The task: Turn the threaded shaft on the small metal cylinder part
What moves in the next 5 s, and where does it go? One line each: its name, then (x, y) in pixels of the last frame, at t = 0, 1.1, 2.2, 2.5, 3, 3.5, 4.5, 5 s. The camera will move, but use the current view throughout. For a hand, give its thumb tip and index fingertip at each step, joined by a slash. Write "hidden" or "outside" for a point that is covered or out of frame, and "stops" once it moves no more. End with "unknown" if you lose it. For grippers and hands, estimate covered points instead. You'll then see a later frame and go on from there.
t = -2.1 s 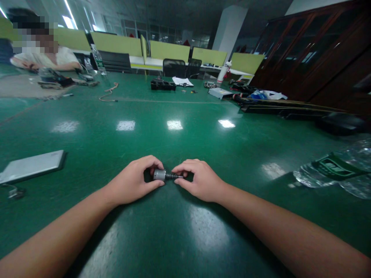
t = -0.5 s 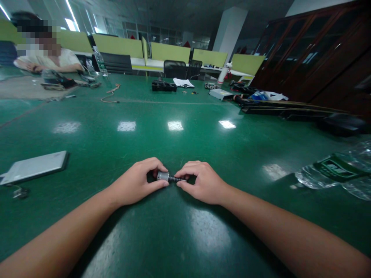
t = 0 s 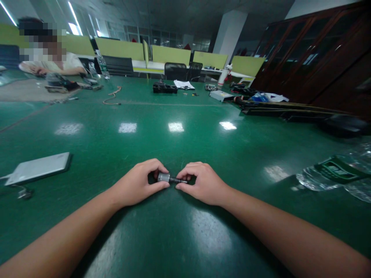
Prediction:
right hand: (177, 186)/(177, 181) (176, 184)/(175, 181) (178, 184)/(177, 181) (177, 183)/(173, 180) (175, 184)/(173, 180) (178, 184)/(176, 179) (180, 184)/(177, 178) (172, 183)/(168, 179)

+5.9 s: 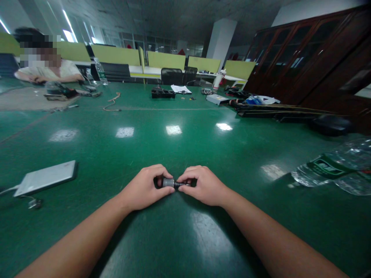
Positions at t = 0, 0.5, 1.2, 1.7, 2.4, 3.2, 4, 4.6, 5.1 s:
black coil spring: (183, 184) (184, 185) (192, 184) (194, 183) (183, 185) (182, 186) (183, 186) (187, 186) (191, 185)
right hand: (180, 189)/(176, 186) (182, 189)/(179, 186) (189, 188)/(188, 185) (191, 187)/(189, 184) (180, 190)/(176, 186) (181, 190)/(177, 187) (183, 191)/(180, 188) (184, 191)/(184, 187) (188, 190)/(187, 187)

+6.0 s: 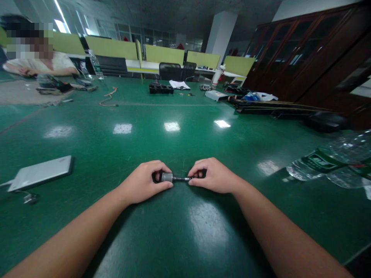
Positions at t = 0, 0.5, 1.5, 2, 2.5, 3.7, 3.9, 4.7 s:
black coil spring: (193, 178) (185, 180) (184, 179) (185, 180) (185, 181) (196, 179) (194, 179) (183, 179)
right hand: (189, 183)/(189, 180) (183, 183)/(179, 180) (180, 183)/(177, 181) (183, 184)/(180, 181) (182, 186)/(182, 182) (194, 182)/(194, 180) (191, 184)/(191, 181) (181, 184)/(177, 180)

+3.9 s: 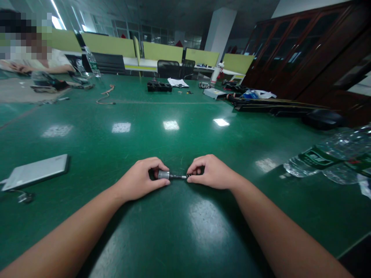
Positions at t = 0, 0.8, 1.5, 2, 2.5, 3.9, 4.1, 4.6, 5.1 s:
black coil spring: (191, 176) (180, 176) (180, 178) (181, 178) (182, 178) (194, 177) (192, 177) (185, 178) (183, 176)
right hand: (188, 181)/(188, 178) (178, 181)/(174, 177) (178, 182)/(175, 179) (180, 182)/(177, 179) (181, 182)/(178, 180) (193, 181)/(192, 180) (190, 182)/(189, 180) (186, 181)/(182, 178) (182, 180)/(178, 176)

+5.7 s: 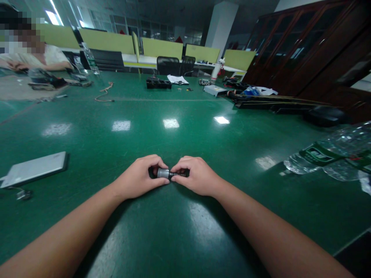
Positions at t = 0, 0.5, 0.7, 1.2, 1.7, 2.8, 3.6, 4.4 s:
black coil spring: (177, 175) (177, 175) (177, 175) (179, 175) (182, 176) (186, 174) (176, 175) (176, 175)
right hand: (172, 179)/(170, 175) (175, 179)/(172, 176) (176, 179)/(172, 176) (178, 179)/(174, 176) (182, 180)/(179, 176) (184, 179)/(181, 176) (174, 178)/(171, 175) (174, 179)/(171, 176)

